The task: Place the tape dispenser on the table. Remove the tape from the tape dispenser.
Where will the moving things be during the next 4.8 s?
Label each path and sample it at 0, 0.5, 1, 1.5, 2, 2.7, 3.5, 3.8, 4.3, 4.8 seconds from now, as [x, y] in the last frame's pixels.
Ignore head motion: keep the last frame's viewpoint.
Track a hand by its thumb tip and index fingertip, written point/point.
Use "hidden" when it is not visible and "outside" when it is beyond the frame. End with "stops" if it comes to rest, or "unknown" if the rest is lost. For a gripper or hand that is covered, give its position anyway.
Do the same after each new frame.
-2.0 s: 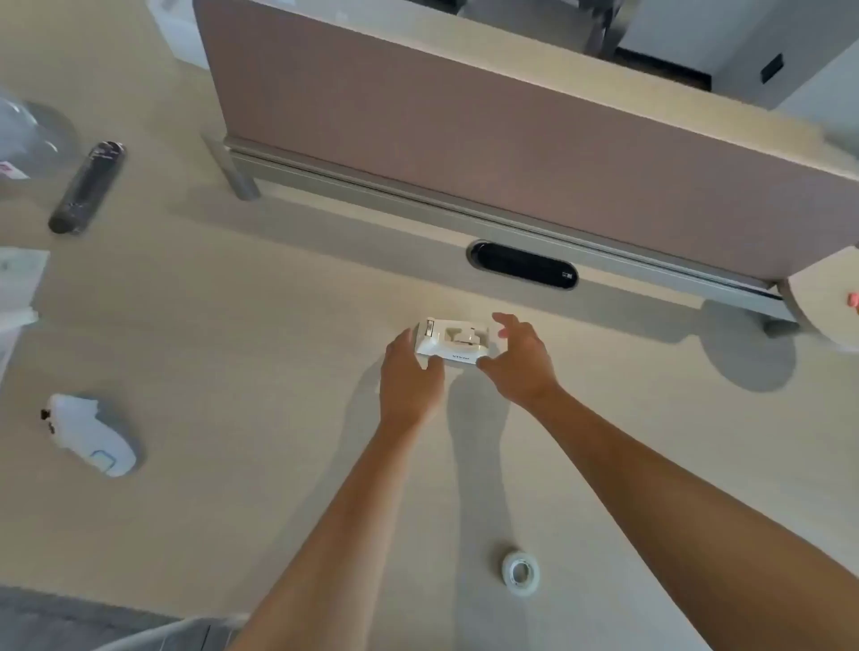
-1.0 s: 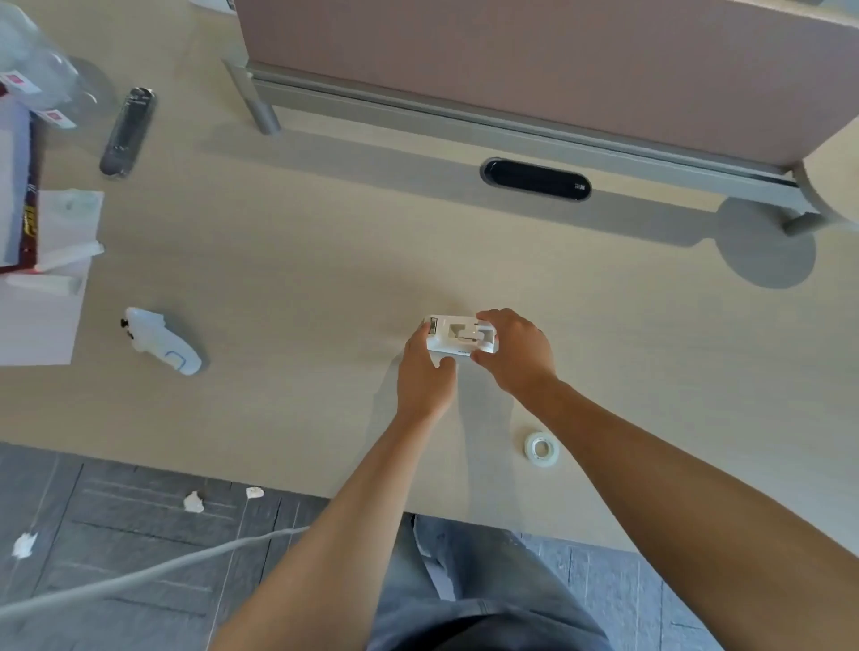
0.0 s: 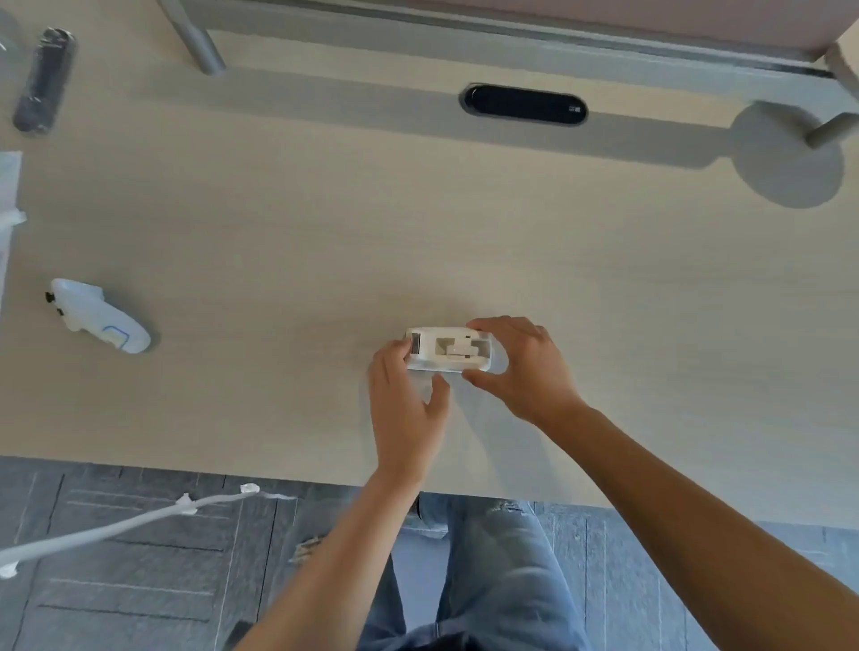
white tape dispenser: [450, 350] [447, 358] [449, 402] stops
thin, nearly empty tape roll: [460, 346] [461, 353] [460, 392] [460, 399] [466, 398] [523, 434] [562, 496] [560, 494] [547, 476] [548, 490]
small white square tape core: [460, 348] [463, 354] [460, 395] [464, 396] [468, 396] [526, 428] [564, 486] [562, 484] [553, 469] [556, 482]
left hand: [434, 380]/[413, 345] [438, 378]/[410, 353] [433, 420]/[412, 387] [428, 429]/[441, 401] [430, 429]/[438, 403] [489, 473]/[482, 443] [546, 469]/[561, 469] [546, 464]/[558, 469] [541, 460]/[547, 458] [547, 471]/[550, 471]
right hand: [469, 373]/[474, 328] [463, 379]/[470, 337] [462, 415]/[469, 375] [457, 403]/[455, 388] [484, 398]/[480, 395] [540, 437]/[532, 434] [585, 513]/[576, 487] [583, 511]/[573, 492] [567, 479]/[568, 471] [556, 489]/[561, 474]

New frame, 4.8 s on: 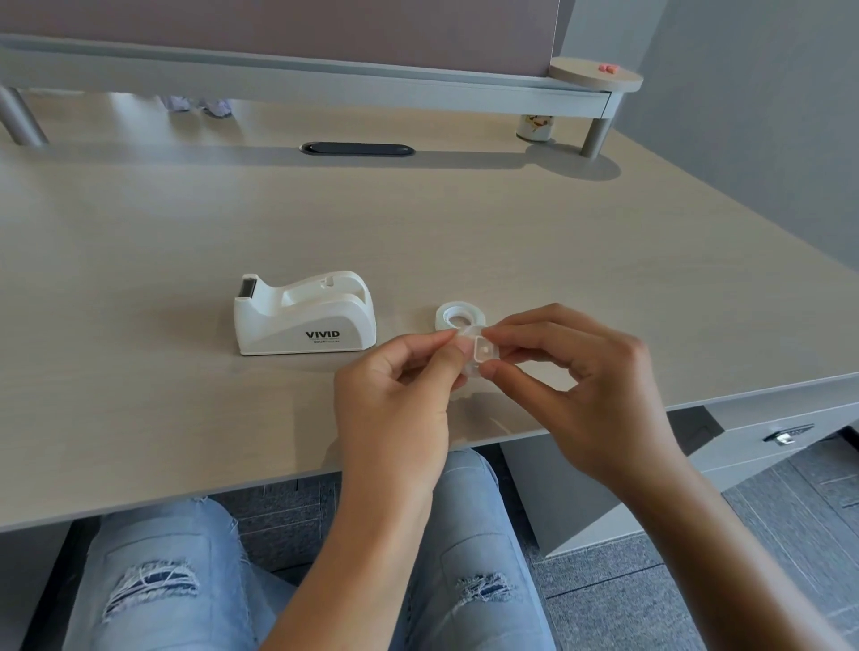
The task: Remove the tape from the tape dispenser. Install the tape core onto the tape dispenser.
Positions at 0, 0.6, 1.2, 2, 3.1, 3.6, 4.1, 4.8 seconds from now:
thin, nearly empty tape roll: [474, 350] [497, 357] [519, 368] [519, 368] [519, 368] [519, 368] hidden hidden
small white square tape core: [485, 350] [530, 342] [561, 325] [546, 334] [454, 321] [416, 325] [419, 323] [434, 313]
full clear tape roll: [459, 318] [459, 318] [473, 325] [459, 350] [425, 323] [402, 319] [406, 320] [422, 317]
left hand: [466, 338]/[469, 336] [482, 339]/[477, 327] [481, 330]/[480, 311] [472, 372]/[470, 339] [406, 327]/[426, 320] [402, 347]/[407, 308] [409, 344]/[412, 302] [422, 362]/[429, 301]
right hand: [488, 358]/[486, 335] [538, 361]/[545, 338] [575, 331]/[572, 311] [553, 332]/[551, 313] [460, 348]/[467, 310] [432, 352]/[423, 311] [451, 341]/[423, 300] [455, 326]/[442, 298]

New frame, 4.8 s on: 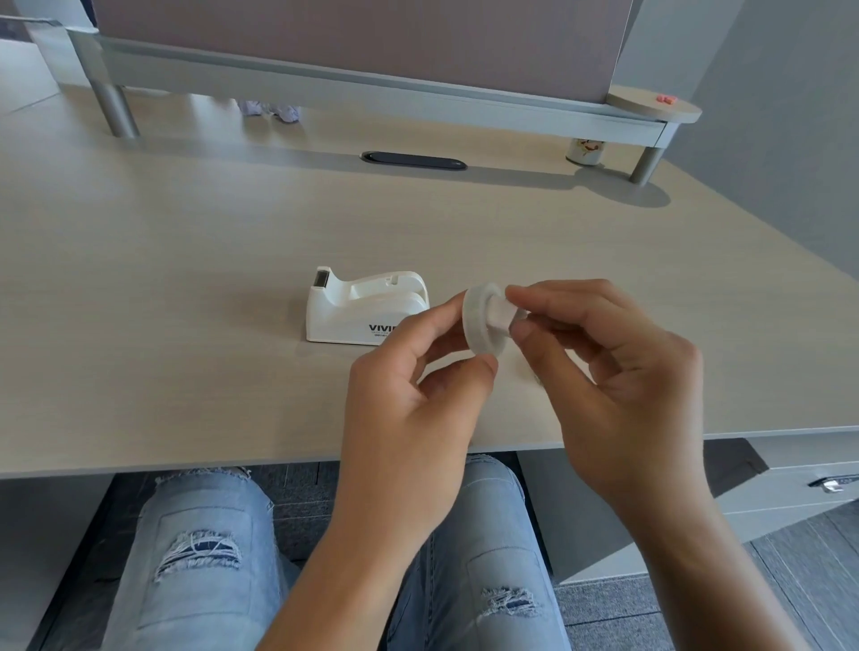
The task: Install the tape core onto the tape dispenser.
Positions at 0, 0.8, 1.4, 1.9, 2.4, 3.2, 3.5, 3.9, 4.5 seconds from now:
small white square tape core: [505, 315] [498, 329] [482, 334] [484, 334] [479, 342] [479, 339] [485, 344] [487, 348] [487, 337]
full clear tape roll: [486, 319] [483, 327] [467, 330] [471, 330] [467, 338] [465, 333] [472, 340] [475, 345] [486, 334]
left hand: [489, 360]/[503, 303] [489, 350]/[499, 309] [484, 350]/[488, 319] [486, 346]/[486, 320] [487, 349]/[498, 339] [479, 350]/[480, 323] [487, 358]/[487, 331] [495, 359]/[496, 337] [487, 354]/[480, 333]
right hand: [522, 330]/[515, 302] [506, 338]/[519, 305] [505, 348]/[495, 318] [513, 344]/[501, 334] [507, 343]/[490, 332] [504, 350]/[499, 331] [514, 353]/[508, 337] [514, 348]/[501, 335] [510, 356]/[499, 335]

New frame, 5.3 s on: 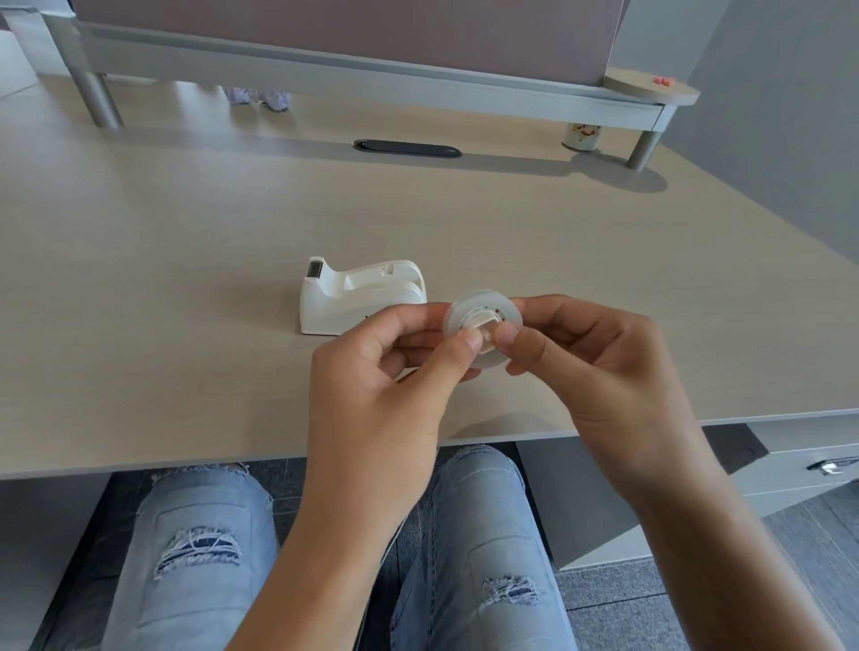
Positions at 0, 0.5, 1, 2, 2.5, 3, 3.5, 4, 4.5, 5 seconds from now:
small white square tape core: [482, 326] [477, 329] [477, 333] [490, 346] [492, 349] [490, 348] [494, 323] [479, 324] [455, 297] [417, 261]
full clear tape roll: [482, 326] [477, 330] [477, 334] [490, 346] [492, 349] [490, 348] [485, 322] [480, 315] [456, 297] [416, 256]
left hand: [471, 335]/[471, 322] [469, 336]/[468, 324] [463, 339]/[461, 328] [479, 344]/[493, 342] [476, 350]/[489, 349] [474, 340]/[475, 332] [433, 336]/[471, 325] [433, 330]/[436, 305] [431, 310]/[437, 290] [329, 280]/[314, 254]
right hand: [511, 335]/[492, 323] [504, 337]/[487, 320] [500, 337]/[485, 321] [518, 328]/[495, 321] [514, 348]/[491, 339] [513, 345]/[494, 334] [514, 322]/[527, 310] [474, 340]/[480, 308] [470, 308]/[453, 293] [415, 266]/[425, 246]

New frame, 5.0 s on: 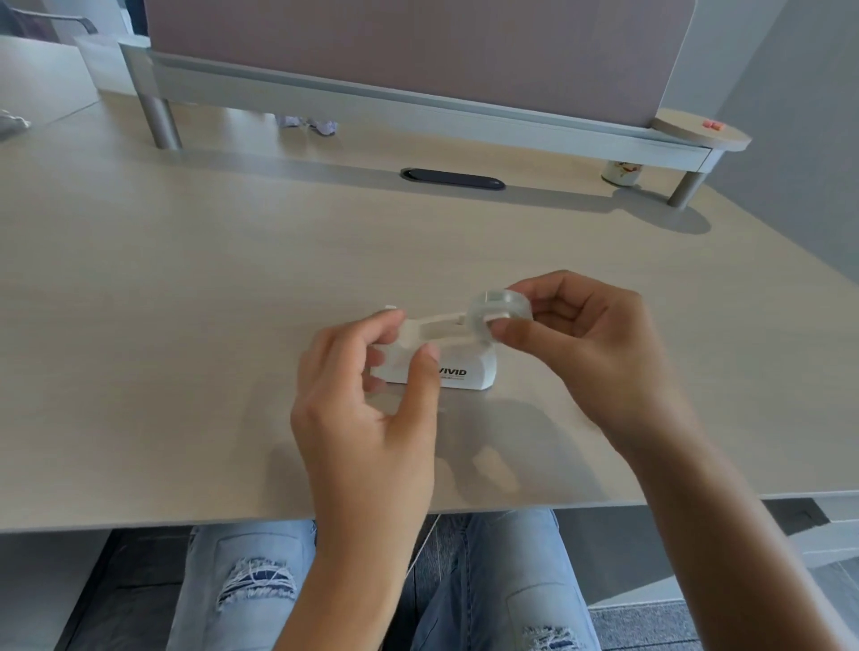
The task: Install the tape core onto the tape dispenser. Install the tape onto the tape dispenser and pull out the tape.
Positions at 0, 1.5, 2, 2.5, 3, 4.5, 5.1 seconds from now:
small white square tape core: [499, 322] [460, 330] [459, 327] [457, 332] hidden hidden hidden
full clear tape roll: [499, 317] [455, 324] [456, 321] [455, 325] [453, 324] [478, 323] [457, 325]
left hand: [424, 346]/[408, 318] [425, 363]/[381, 324] [426, 356]/[377, 317] [425, 360]/[374, 319] [435, 367]/[379, 315] [447, 297]/[456, 308] [383, 294]/[396, 302]
right hand: [498, 328]/[508, 307] [463, 324]/[448, 323] [465, 317]/[451, 312] [463, 319]/[451, 321] [449, 325]/[438, 314] [475, 327]/[476, 318] [456, 325]/[457, 319]

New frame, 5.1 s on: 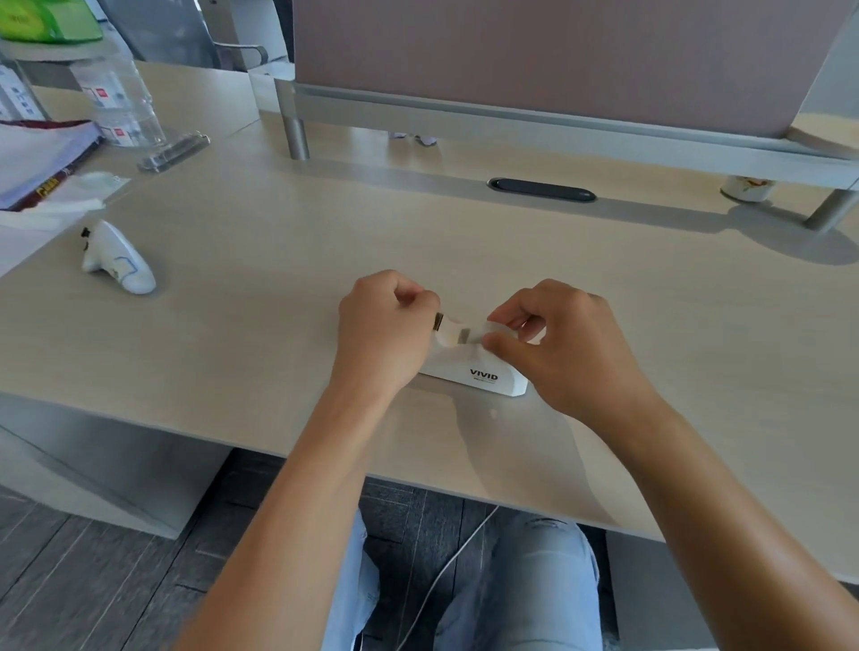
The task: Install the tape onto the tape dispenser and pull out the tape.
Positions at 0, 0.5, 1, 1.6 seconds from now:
full clear tape roll: [494, 334] [492, 334] [474, 334] hidden
left hand: [427, 299]/[439, 307] [390, 311]/[400, 317] [380, 308]/[384, 312] [378, 316]/[384, 313]
right hand: [490, 334]/[492, 329] [476, 326]/[486, 316] [469, 305]/[473, 305] [435, 309]/[439, 322]

